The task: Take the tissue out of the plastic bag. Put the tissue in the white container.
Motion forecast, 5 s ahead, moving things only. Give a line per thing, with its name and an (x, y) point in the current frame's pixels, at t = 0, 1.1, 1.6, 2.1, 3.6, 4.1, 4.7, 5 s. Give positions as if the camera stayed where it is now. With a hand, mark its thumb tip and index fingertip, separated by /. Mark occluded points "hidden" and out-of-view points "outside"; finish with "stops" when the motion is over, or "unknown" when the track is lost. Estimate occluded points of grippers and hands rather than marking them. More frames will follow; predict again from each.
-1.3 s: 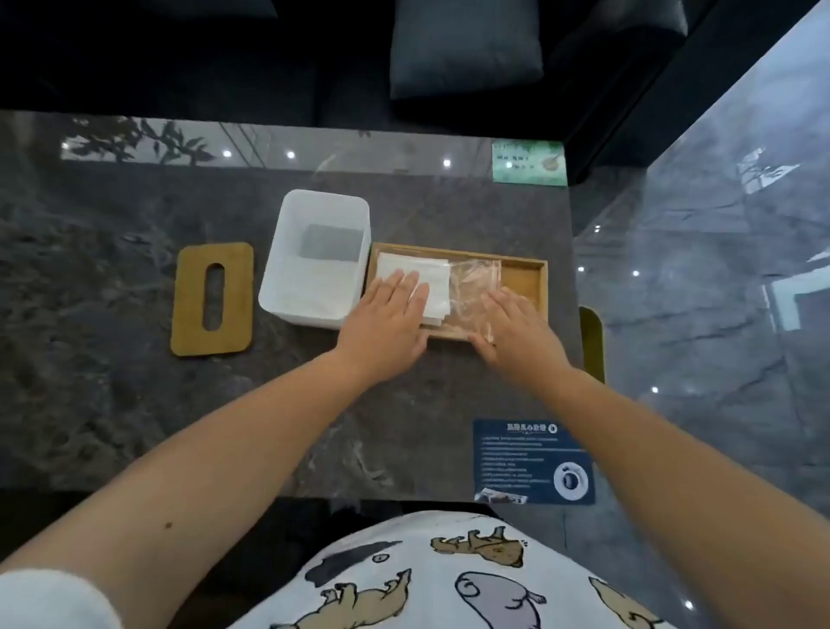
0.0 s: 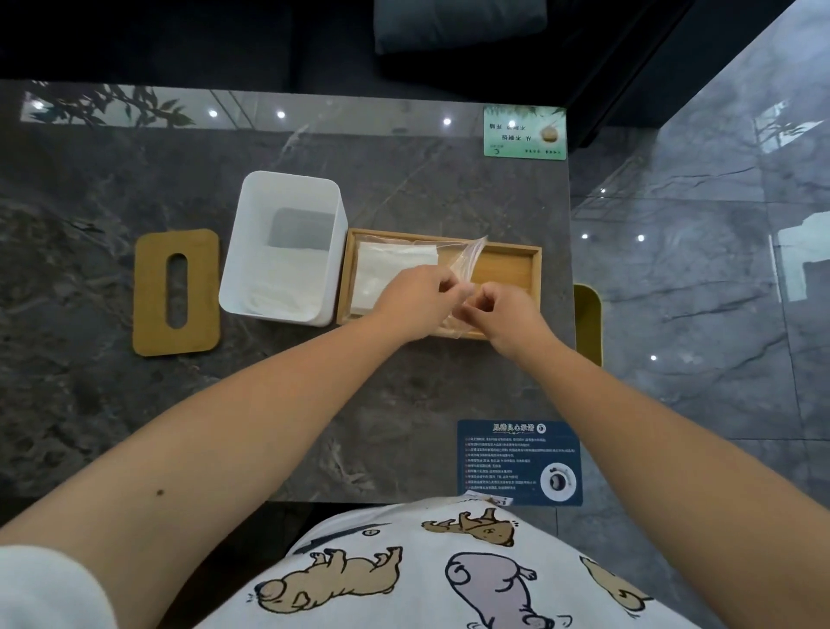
stack of white tissues: (393, 275) (393, 275) (393, 275) (396, 285) (543, 265) (421, 277) (258, 260) (266, 255)
clear plastic zip bag: (421, 270) (426, 277) (425, 290) (419, 291) (421, 282) (380, 298) stops
left hand: (468, 283)/(460, 303) (440, 297)/(445, 310) (396, 319)/(388, 287) (403, 327)/(392, 288) (401, 326)/(389, 282) (388, 256)/(406, 265) (233, 250)/(250, 261) (238, 244)/(233, 256)
right hand: (452, 306)/(466, 314) (460, 298)/(447, 299) (445, 291)/(444, 291) (434, 298)/(433, 300) (566, 248)/(561, 235) (428, 232)/(414, 225) (289, 241)/(290, 226) (294, 244)/(310, 240)

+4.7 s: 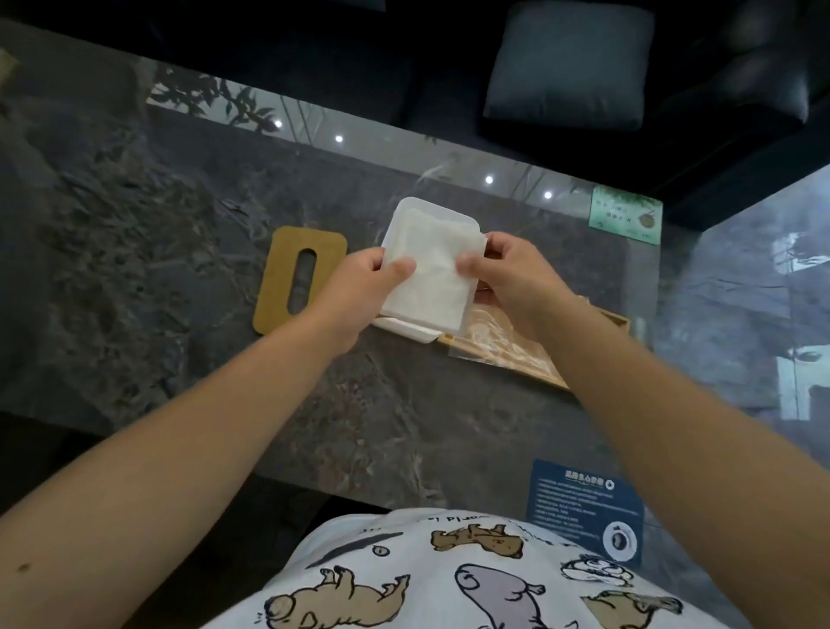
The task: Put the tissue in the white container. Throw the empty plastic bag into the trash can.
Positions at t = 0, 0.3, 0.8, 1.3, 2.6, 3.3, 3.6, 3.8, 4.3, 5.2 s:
stack of white tissues: (429, 274) (420, 270) (420, 289) (415, 286) (415, 286) (415, 286) (415, 286) (415, 286) (415, 286) hidden
clear plastic zip bag: (506, 337) (506, 337) (506, 337) (506, 337) (529, 324) (537, 329) (535, 328) (540, 330) (690, 356) (603, 404)
left hand: (411, 261)/(414, 273) (400, 255)/(385, 264) (396, 279)/(389, 277) (402, 285)/(397, 266) (499, 346)/(503, 301) (515, 359)/(502, 316) (513, 358)/(501, 316) (514, 360)/(504, 317) (572, 375)/(578, 335) (663, 383)/(642, 375)
right hand: (457, 264)/(457, 251) (444, 266)/(453, 265) (442, 279)/(446, 278) (428, 304)/(443, 277) (522, 349)/(542, 311) (576, 334)/(582, 312) (579, 329)/(574, 335) (587, 331)/(586, 342) (739, 393)/(739, 391) (604, 428)/(599, 426)

